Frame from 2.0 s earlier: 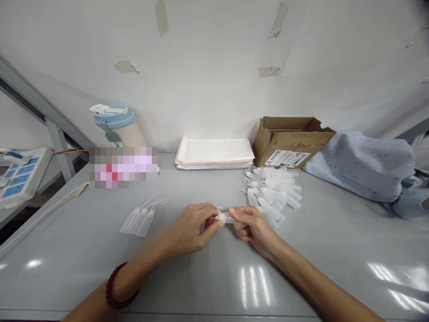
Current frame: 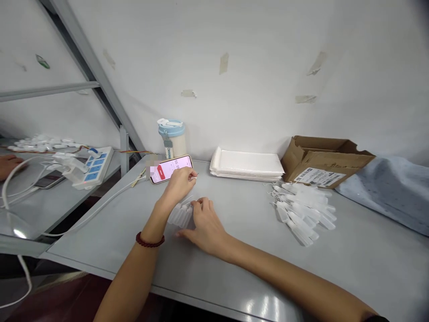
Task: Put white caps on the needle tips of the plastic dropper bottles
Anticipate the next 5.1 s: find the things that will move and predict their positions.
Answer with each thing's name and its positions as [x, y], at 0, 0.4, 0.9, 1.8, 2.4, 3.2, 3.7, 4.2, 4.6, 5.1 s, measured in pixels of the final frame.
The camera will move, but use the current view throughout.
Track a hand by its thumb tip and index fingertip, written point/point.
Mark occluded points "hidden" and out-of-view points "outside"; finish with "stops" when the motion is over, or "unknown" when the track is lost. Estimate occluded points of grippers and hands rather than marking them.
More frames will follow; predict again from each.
translucent plastic dropper bottle: [187, 216] [210, 218] [254, 217] [255, 219] [258, 216] [257, 218] [255, 224] [255, 225] [255, 227] [249, 224]
white needle-tip cap: [194, 176] [216, 177] [245, 206] [243, 210] [249, 214] [251, 217] [249, 222] [248, 222] [247, 223] [245, 220]
left hand: [193, 179]/[197, 178] [218, 180]/[213, 178] [251, 204]/[243, 203] [252, 207]/[242, 206] [254, 208]/[254, 208] [257, 210]/[255, 211] [257, 217]/[255, 217] [254, 216]/[252, 220] [253, 222]/[253, 225] [252, 211]/[238, 223]
right hand: [176, 234]/[187, 209] [209, 228]/[210, 208] [254, 227]/[247, 207] [253, 222]/[255, 227] [253, 216]/[257, 224] [252, 216]/[253, 223] [251, 224]/[256, 230] [251, 226]/[259, 231] [251, 229]/[259, 235] [251, 225]/[250, 227]

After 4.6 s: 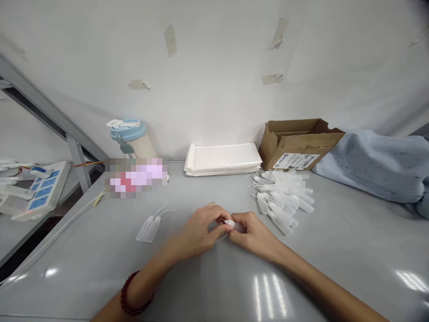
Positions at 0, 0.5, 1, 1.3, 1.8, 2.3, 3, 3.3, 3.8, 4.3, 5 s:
translucent plastic dropper bottle: [237, 226] [231, 224] [234, 224] [234, 221] [235, 219] [229, 217] [244, 199] [225, 202] [188, 207] stops
white needle-tip cap: [229, 223] [227, 219] [226, 220] [227, 217] [228, 215] [222, 214] [238, 196] [221, 198] [188, 202] stops
left hand: [230, 225]/[231, 228] [228, 212]/[215, 229] [228, 215]/[221, 231] [227, 219]/[230, 224] [230, 215]/[228, 225] [221, 205]/[222, 218] [221, 205]/[224, 207] [210, 195]/[211, 191] [157, 184]/[162, 182] [166, 183]/[167, 178] [162, 186]/[160, 181]
right hand: [231, 232]/[238, 237] [231, 226]/[231, 229] [236, 230]/[243, 233] [237, 234]/[246, 232] [239, 218]/[235, 224] [227, 221]/[230, 222] [243, 202]/[248, 208] unknown

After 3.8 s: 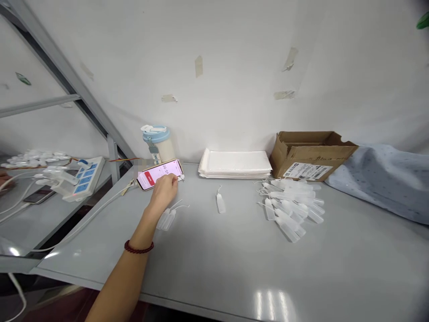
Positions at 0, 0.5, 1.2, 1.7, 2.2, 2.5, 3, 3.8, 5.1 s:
translucent plastic dropper bottle: [169, 220] [169, 220] [169, 220] [176, 223] [203, 222] [231, 219] [235, 221] [233, 218] [241, 221]
white needle-tip cap: [180, 178] [179, 181] [177, 184] [176, 181] [196, 182] [223, 195] [229, 206] [229, 208] [236, 215]
left hand: [175, 181]/[178, 180] [181, 182]/[182, 177] [178, 184]/[176, 179] [180, 181]/[179, 179] [200, 185]/[201, 180] [225, 197]/[225, 194] [231, 203]/[229, 204] [232, 207]/[229, 208] [236, 214]/[238, 213]

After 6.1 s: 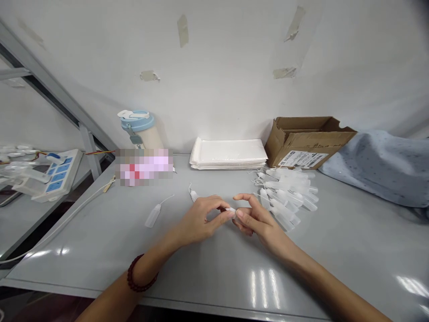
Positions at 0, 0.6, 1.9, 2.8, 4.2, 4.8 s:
translucent plastic dropper bottle: [237, 216] [237, 214] [242, 208] [238, 216] hidden hidden
white needle-tip cap: [231, 212] [230, 211] [236, 204] [234, 215] hidden hidden
left hand: [233, 213]/[233, 218] [229, 207]/[225, 219] [239, 216]/[233, 230] [236, 213]/[227, 233] [166, 183]/[178, 172] [172, 179]/[176, 173]
right hand: [237, 210]/[234, 203] [237, 209]/[239, 225] [242, 204]/[238, 215] [240, 211]/[247, 229] [243, 196]/[241, 189] [182, 198]/[185, 186]

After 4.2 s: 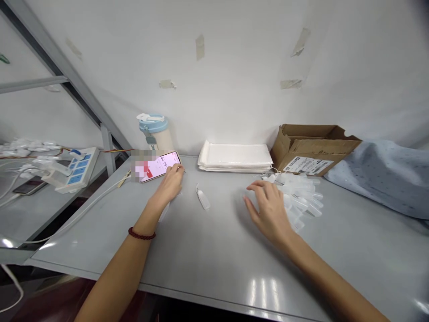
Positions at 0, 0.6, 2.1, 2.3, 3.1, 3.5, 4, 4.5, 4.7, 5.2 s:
white needle-tip cap: hidden hidden hidden hidden [174, 177] [172, 177] [173, 174] [184, 181] stops
left hand: [175, 182]/[186, 172] [181, 178]/[185, 173] [176, 178]/[174, 172] unknown
right hand: [248, 197]/[247, 190] [190, 196]/[193, 185] [231, 162]/[223, 153] [228, 165]/[222, 154] [271, 195]/[278, 186] [269, 198]/[274, 190] [259, 221]/[257, 200] [252, 215]/[250, 209] [257, 209]/[256, 204] [218, 217]/[219, 211]

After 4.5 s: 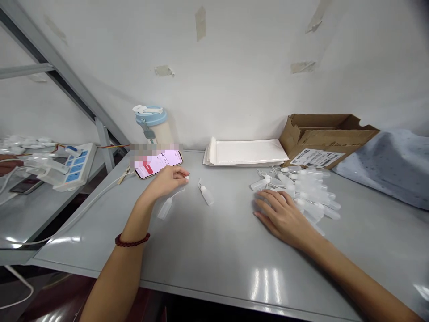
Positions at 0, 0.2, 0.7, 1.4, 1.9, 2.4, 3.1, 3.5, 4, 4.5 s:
translucent plastic dropper bottle: [166, 207] [166, 207] [166, 207] [180, 195] [242, 208] [244, 206] [245, 214] [246, 209] [251, 198] [261, 194]
white needle-tip cap: [186, 177] [185, 178] [186, 176] [186, 167] [233, 197] [235, 199] [235, 201] [238, 197] [238, 197] [242, 203]
left hand: [190, 181]/[190, 178] [189, 181]/[189, 178] [188, 179]/[187, 174] [187, 168]/[186, 164] [234, 198]/[233, 193] [236, 198]/[235, 195] [235, 199]/[236, 195] [235, 197]/[234, 202] [237, 200]/[236, 207] [233, 196]/[237, 200]
right hand: [258, 211]/[256, 205] [264, 204]/[262, 199] [224, 214]/[224, 208] [185, 206]/[189, 207] [236, 209]/[238, 204] [241, 209]/[242, 202] [244, 202]/[239, 216] [244, 198]/[235, 202] [252, 191]/[245, 194] [262, 187]/[258, 194]

